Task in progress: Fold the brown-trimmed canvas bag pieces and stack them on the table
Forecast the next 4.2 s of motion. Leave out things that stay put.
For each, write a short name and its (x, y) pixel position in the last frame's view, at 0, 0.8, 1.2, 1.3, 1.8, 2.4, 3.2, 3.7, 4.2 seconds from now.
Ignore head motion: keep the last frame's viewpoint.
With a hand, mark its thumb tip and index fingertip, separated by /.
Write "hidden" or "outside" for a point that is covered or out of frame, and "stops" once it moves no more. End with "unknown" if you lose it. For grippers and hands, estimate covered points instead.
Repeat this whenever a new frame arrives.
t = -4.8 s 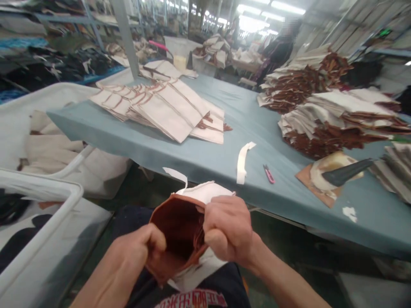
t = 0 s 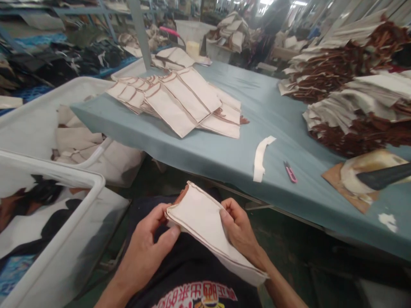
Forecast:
brown-trimmed canvas bag: (207, 227) (184, 237) (182, 246) (182, 246) (182, 243) (180, 241) (179, 240) (180, 238) (183, 254)
left hand: (177, 224)/(180, 217) (180, 241)/(181, 260) (179, 247)/(184, 265) (180, 248)/(184, 264) (183, 250)/(190, 269) (185, 248)/(184, 270) (183, 251)/(191, 268) (181, 253)/(193, 263) (181, 251)/(180, 281)
right hand: (219, 210)/(221, 217) (173, 251)/(187, 237) (176, 261)/(190, 245) (176, 259)/(189, 247) (189, 250)/(196, 257) (191, 254)/(193, 255) (192, 251)/(191, 256) (196, 248)/(196, 256) (185, 259)/(190, 255)

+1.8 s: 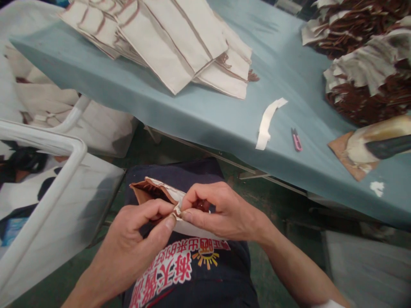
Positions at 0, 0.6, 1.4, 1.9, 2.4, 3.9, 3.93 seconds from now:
brown-trimmed canvas bag: (175, 208) (173, 206) (170, 205) (172, 203) (175, 219) (167, 205) (167, 205)
left hand: (176, 215)/(183, 231) (178, 212)/(178, 231) (176, 216)/(185, 231) (173, 218)/(187, 226) (173, 216)/(173, 242) (171, 210)/(176, 227) (171, 210)/(177, 227)
right hand: (182, 215)/(189, 221) (184, 218)/(186, 219) (186, 215)/(185, 220) (190, 212)/(190, 220) (177, 224)/(183, 219) (184, 219)/(189, 216) (184, 218)/(188, 214)

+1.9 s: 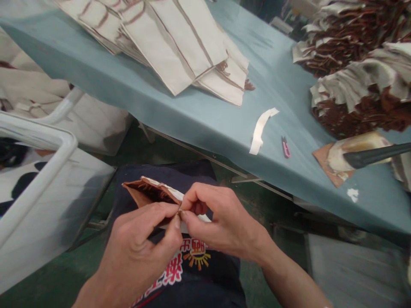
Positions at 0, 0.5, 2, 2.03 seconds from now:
brown-trimmed canvas bag: (168, 202) (171, 217) (162, 204) (162, 204)
left hand: (170, 216)/(182, 225) (169, 215)/(167, 241) (166, 209)/(170, 226) (166, 209)/(171, 226)
right hand: (186, 211)/(186, 218) (173, 222)/(179, 218) (179, 219)/(183, 216) (179, 217)/(183, 214)

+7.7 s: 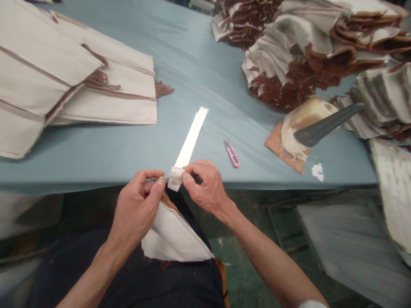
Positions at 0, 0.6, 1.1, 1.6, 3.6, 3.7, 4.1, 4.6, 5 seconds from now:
brown-trimmed canvas bag: (173, 234) (175, 234) (173, 239) (172, 243) hidden hidden (162, 234) outside outside
white fabric tape strip: (191, 143) (192, 141) (191, 144) (190, 147) hidden hidden (181, 110) (94, 250) outside
glossy cream backing strip: (191, 146) (191, 143) (189, 146) (187, 152) (188, 142) (187, 142) (177, 159) stops
left hand: (167, 180)/(165, 181) (178, 176)/(179, 181) (174, 181)/(178, 182) (163, 190)/(169, 176) (172, 184)/(186, 168) (173, 182)/(185, 167) (166, 182)/(172, 177) (112, 299)/(155, 236) outside/(85, 293)
right hand: (184, 173)/(182, 181) (180, 175)/(180, 179) (184, 172)/(183, 180) (188, 163)/(188, 173) unknown

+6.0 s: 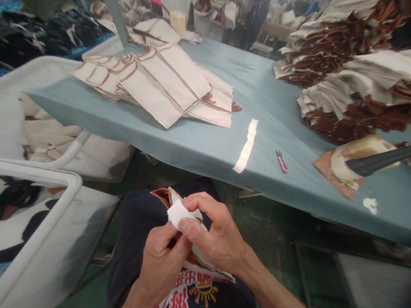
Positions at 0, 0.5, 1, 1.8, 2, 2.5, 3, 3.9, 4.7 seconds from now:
brown-trimmed canvas bag: (189, 235) (185, 233) (179, 236) (182, 226) (177, 226) (173, 229) (176, 227) (178, 226) (177, 249)
white fabric tape strip: (184, 216) (196, 193) (186, 219) (202, 230) (197, 229) (193, 226) (195, 224) (193, 223) (199, 288)
left hand: (194, 227)/(194, 245) (165, 214)/(171, 238) (173, 255)/(167, 273) (184, 224)/(193, 232) (184, 224)/(194, 229) (177, 224)/(193, 225) (176, 222)/(189, 220) (179, 224)/(186, 236) (171, 238)/(172, 265)
right hand: (182, 216)/(181, 221) (192, 190)/(189, 202) (185, 212)/(186, 220) (196, 222)/(200, 230) (191, 226)/(198, 236) (185, 222)/(191, 228) (183, 220)/(192, 227) (179, 222)/(191, 226) (173, 241)/(195, 239)

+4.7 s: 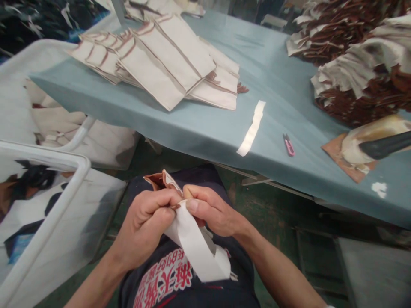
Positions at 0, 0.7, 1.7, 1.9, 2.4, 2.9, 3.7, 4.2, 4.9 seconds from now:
brown-trimmed canvas bag: (180, 218) (179, 219) (178, 224) (176, 226) (177, 226) (187, 223) (195, 231) (184, 250) (172, 228)
white fabric tape strip: (200, 250) (196, 244) (192, 252) (194, 251) (191, 256) (190, 251) (193, 255) (176, 255) (160, 200)
left hand: (174, 209)/(175, 231) (169, 213)/(181, 228) (170, 217)/(187, 213) (167, 220)/(184, 212) (168, 220)/(164, 240) (174, 209)/(167, 231) (198, 223)/(167, 244) (156, 260)/(130, 293) (150, 189)/(158, 184)
right hand: (175, 209)/(196, 212) (174, 219)/(180, 208) (179, 218)/(187, 219) (182, 214)/(186, 217) (192, 227)/(188, 234) (191, 215)/(190, 222) (190, 227)/(200, 237) (189, 234)/(190, 228) (164, 210)/(187, 205)

